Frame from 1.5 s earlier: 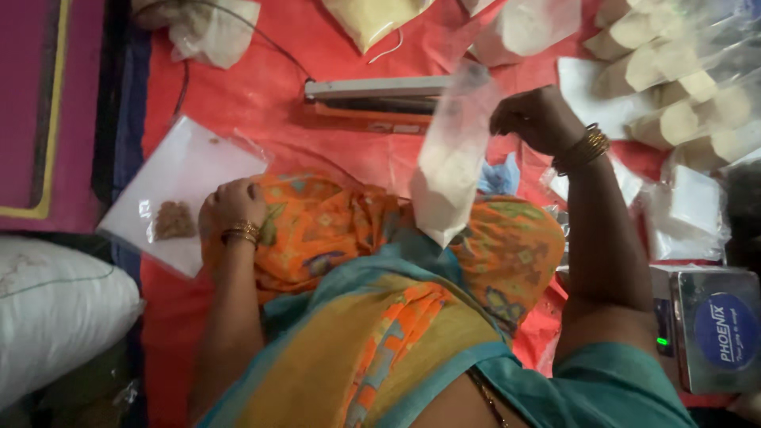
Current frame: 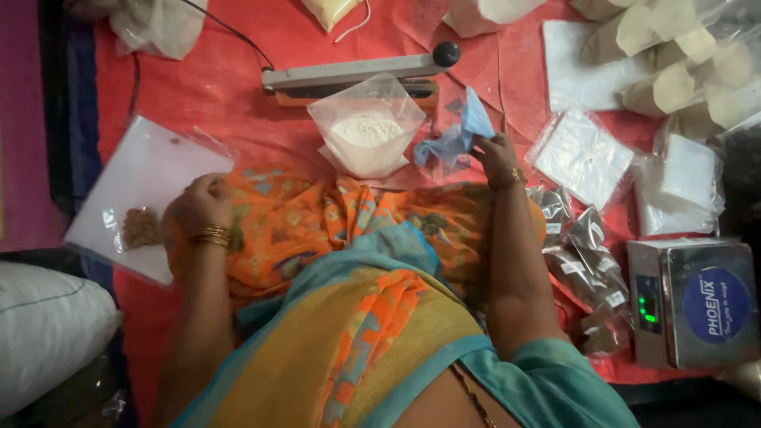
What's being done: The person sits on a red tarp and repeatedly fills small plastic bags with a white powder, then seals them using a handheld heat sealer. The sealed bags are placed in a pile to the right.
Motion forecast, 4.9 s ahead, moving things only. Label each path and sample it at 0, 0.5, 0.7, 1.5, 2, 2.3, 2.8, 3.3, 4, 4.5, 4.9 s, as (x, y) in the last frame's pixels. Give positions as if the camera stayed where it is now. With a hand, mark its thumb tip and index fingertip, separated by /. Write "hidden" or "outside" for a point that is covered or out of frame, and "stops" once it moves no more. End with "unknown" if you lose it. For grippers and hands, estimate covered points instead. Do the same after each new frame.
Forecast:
clear plastic bag of white powder: (367, 134) (367, 134) (367, 134) (367, 134) (367, 134) (349, 140) (349, 145) (348, 138) (367, 122) (366, 127) (376, 148)
light blue cloth: (458, 136) (460, 137) (445, 134) (340, 173) (411, 137) (360, 96) (403, 129) (420, 128) (433, 111) (423, 90) (430, 91)
left hand: (222, 180)/(220, 178) (416, 174)/(414, 137) (386, 155)/(382, 152) (322, 123)/(324, 120) (380, 168)/(383, 150) (324, 107)/(326, 103) (313, 92)/(312, 93) (319, 103)/(311, 104) (385, 151)/(381, 120) (376, 167)/(375, 169) (361, 142)/(357, 143)
right hand: (477, 137)/(470, 135) (476, 134)/(455, 121) (469, 123)/(451, 109) (371, 178)/(362, 171) (415, 126)/(413, 95) (357, 117)/(366, 96) (320, 109)/(328, 110) (365, 141)/(369, 145) (410, 141)/(407, 146) (409, 137)/(410, 142) (433, 131)/(425, 137)

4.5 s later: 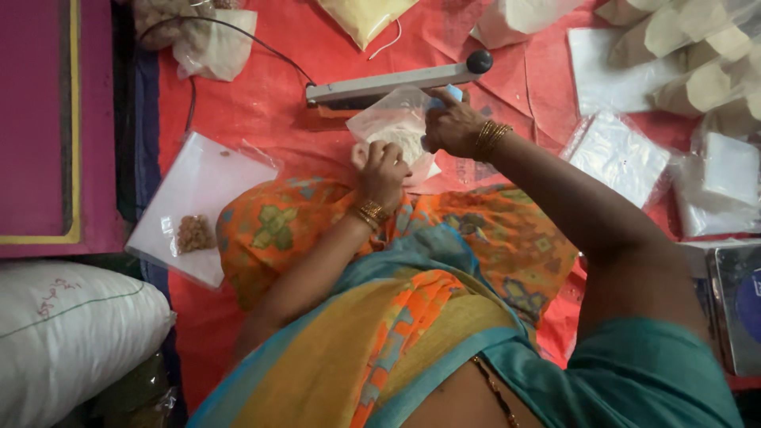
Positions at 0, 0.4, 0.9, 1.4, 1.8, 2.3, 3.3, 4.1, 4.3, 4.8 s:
clear plastic bag of white powder: (397, 134) (407, 153) (436, 142) (431, 150) (431, 152) (417, 152) (418, 155) (413, 142) (417, 142) (414, 151)
light blue cloth: (449, 97) (456, 98) (455, 167) (466, 151) (491, 122) (442, 178) (477, 119) (435, 174) (440, 175) (460, 138)
left hand: (407, 172)/(406, 174) (392, 149)/(388, 150) (411, 143)/(411, 142) (399, 171)/(394, 171) (399, 149)/(395, 144) (390, 154)/(387, 153) (391, 159)/(387, 159) (385, 159)/(379, 163) (386, 177)/(383, 180) (381, 173)/(380, 176)
right hand: (437, 143)/(438, 148) (459, 136)/(453, 142) (419, 184)/(419, 185) (440, 176)/(433, 177) (473, 151)/(472, 157) (409, 191)/(404, 193) (471, 144)/(465, 150) (399, 193)/(398, 186) (399, 191)/(398, 188) (458, 156)/(453, 160)

